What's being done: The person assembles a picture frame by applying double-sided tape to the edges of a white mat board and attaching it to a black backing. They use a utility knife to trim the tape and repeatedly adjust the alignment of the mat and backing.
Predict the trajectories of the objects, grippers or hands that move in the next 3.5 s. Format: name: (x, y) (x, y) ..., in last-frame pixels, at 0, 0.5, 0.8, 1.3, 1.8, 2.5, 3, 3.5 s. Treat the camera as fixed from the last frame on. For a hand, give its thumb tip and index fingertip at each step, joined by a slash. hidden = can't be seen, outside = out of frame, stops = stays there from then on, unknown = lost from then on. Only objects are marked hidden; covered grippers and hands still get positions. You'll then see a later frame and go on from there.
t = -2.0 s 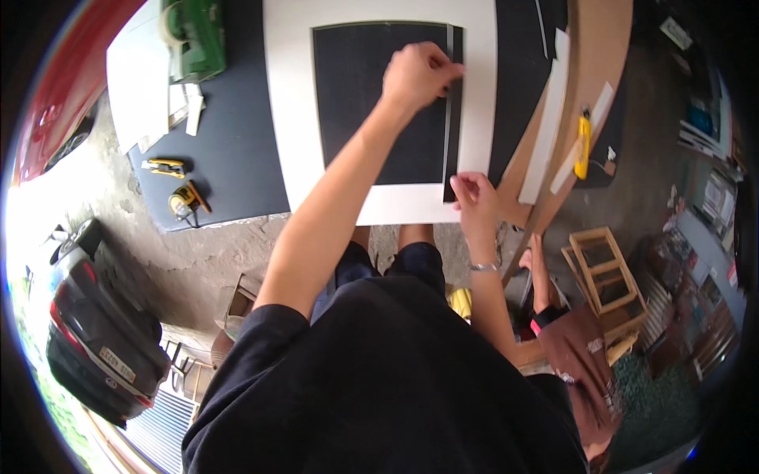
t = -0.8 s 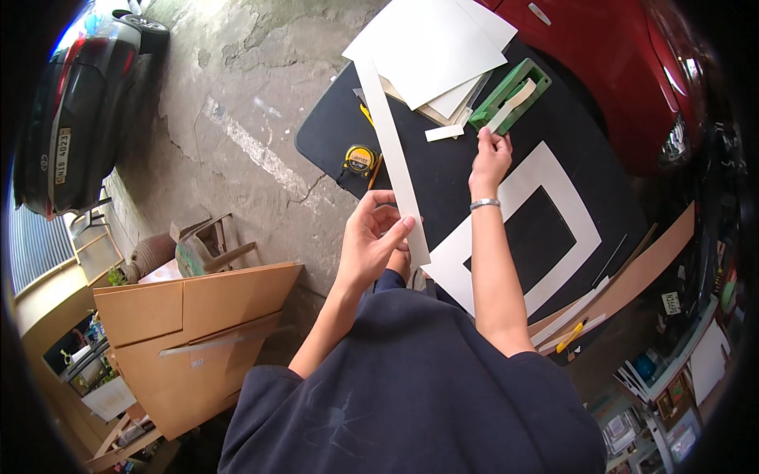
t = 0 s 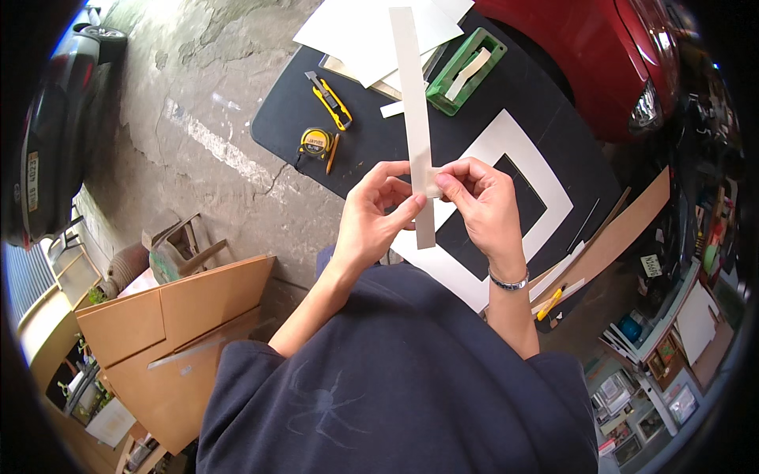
black and white mat strip: (416, 124) (407, 126) (406, 128) (321, 145) (332, 164) (403, 165) (425, 184) (438, 196)
small piece of masking tape: (434, 185) (426, 185) (428, 188) (375, 185) (386, 198) (431, 225) (446, 246) (457, 255)
left hand: (426, 197)/(417, 171) (420, 199)/(411, 172) (420, 203)/(411, 177) (329, 144)/(329, 136) (327, 154)/(316, 144) (395, 150)/(392, 132) (422, 173)/(421, 148) (433, 181)/(432, 158)
right hand: (439, 174)/(438, 179) (425, 175)/(430, 183) (416, 173)/(434, 180) (415, 196)/(411, 195) (453, 97)/(451, 95) (442, 158)/(440, 148) (443, 165)/(440, 172) (440, 173)/(449, 181)

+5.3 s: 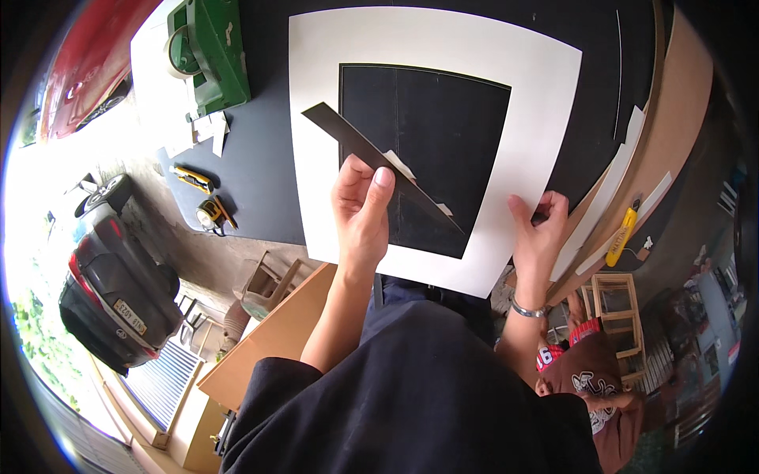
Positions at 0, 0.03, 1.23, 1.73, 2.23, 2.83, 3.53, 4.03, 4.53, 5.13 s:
black and white mat strip: (387, 169) (386, 167) (493, 178) stops
left hand: (379, 172)/(384, 172) (378, 169)/(383, 169) (498, 165)/(500, 174) (501, 163)/(505, 164) stops
right hand: (506, 197)/(537, 200) (511, 198)/(536, 202) (549, 87)/(526, 79) (552, 95)/(522, 74) (555, 97)/(524, 74) (554, 92)/(522, 69) stops

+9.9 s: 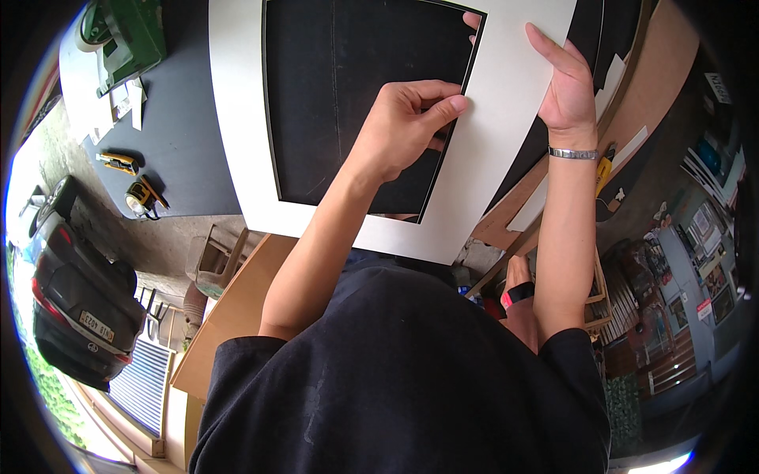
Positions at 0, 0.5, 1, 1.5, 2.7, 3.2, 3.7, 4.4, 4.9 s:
white mat board with window: (366, 103) (367, 103) (368, 102) (363, 100) (356, 101) (346, 82) (342, 91) (336, 102) (350, 92)
black and white mat strip: (457, 118) (456, 119) (456, 118) (453, 117) (451, 114) (441, 96) (435, 98) (429, 99) (440, 96)
left hand: (468, 98)/(467, 96) (466, 97)/(469, 98) (470, 98)/(465, 97) (462, 98)/(454, 98) (461, 92)/(451, 88) (450, 54)/(444, 52) (446, 88)/(440, 79) (437, 132)/(433, 129) (434, 138)/(431, 132)

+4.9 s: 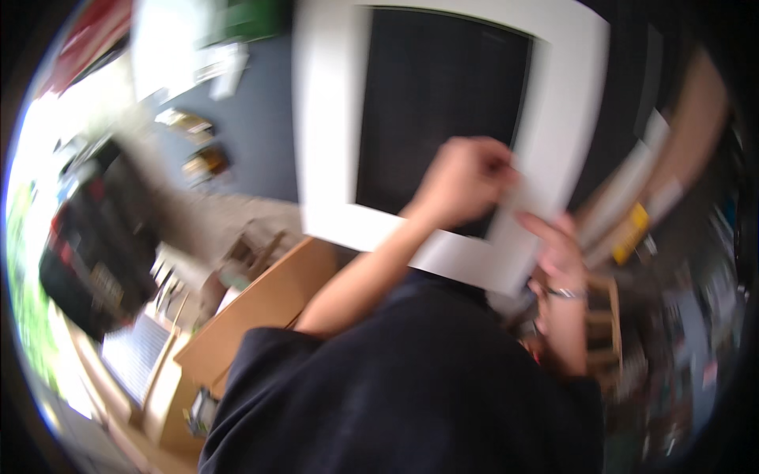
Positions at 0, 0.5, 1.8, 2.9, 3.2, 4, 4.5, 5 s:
white mat board with window: (441, 118) (461, 115) (529, 99) (452, 122) outside (481, 56) stops
black and white mat strip: (517, 140) (536, 144) (589, 243) (681, 83) hidden (561, 103) stops
small piece of masking tape: hidden hidden hidden hidden hidden hidden (245, 39) (542, 146)
left hand: (508, 175)/(505, 169) (527, 185)/(522, 177) (405, 177)/(414, 159) (392, 243)/(400, 248) (218, 243)/(272, 197) (329, 158)/(333, 149) (275, 173)/(279, 166) (349, 162)/(357, 154)
right hand: (524, 219)/(520, 198) (542, 199)/(537, 180) (677, 154)/(669, 111) (566, 46)/(563, 46) unknown

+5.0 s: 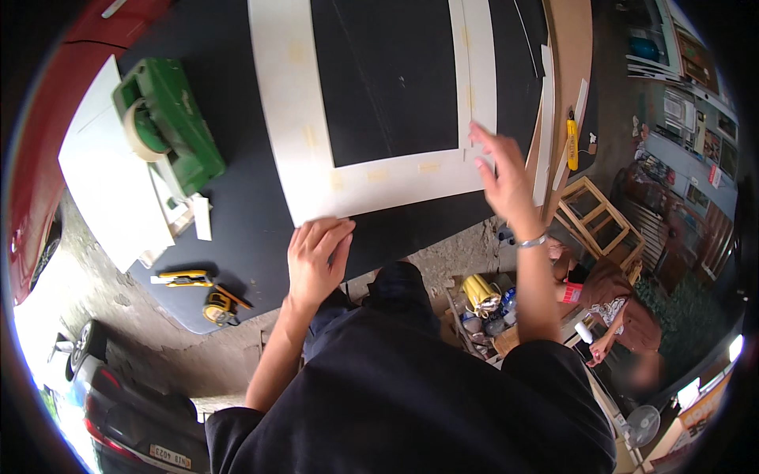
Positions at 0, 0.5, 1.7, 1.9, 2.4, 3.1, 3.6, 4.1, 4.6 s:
small piece of masking tape: (473, 133) (458, 123) (471, 166) (468, 163) (480, 161) (459, 156) stops
left hand: (347, 235)/(350, 226) (444, 164)/(444, 149) (442, 164)/(466, 133) (444, 159)/(466, 130) (447, 157)/(463, 137) unknown
right hand: (482, 160)/(474, 124) (474, 144)/(465, 116) (455, 183)/(468, 158) (455, 178)/(468, 152) (482, 164)/(483, 151) (463, 149)/(462, 157) (459, 152)/(471, 162) stops

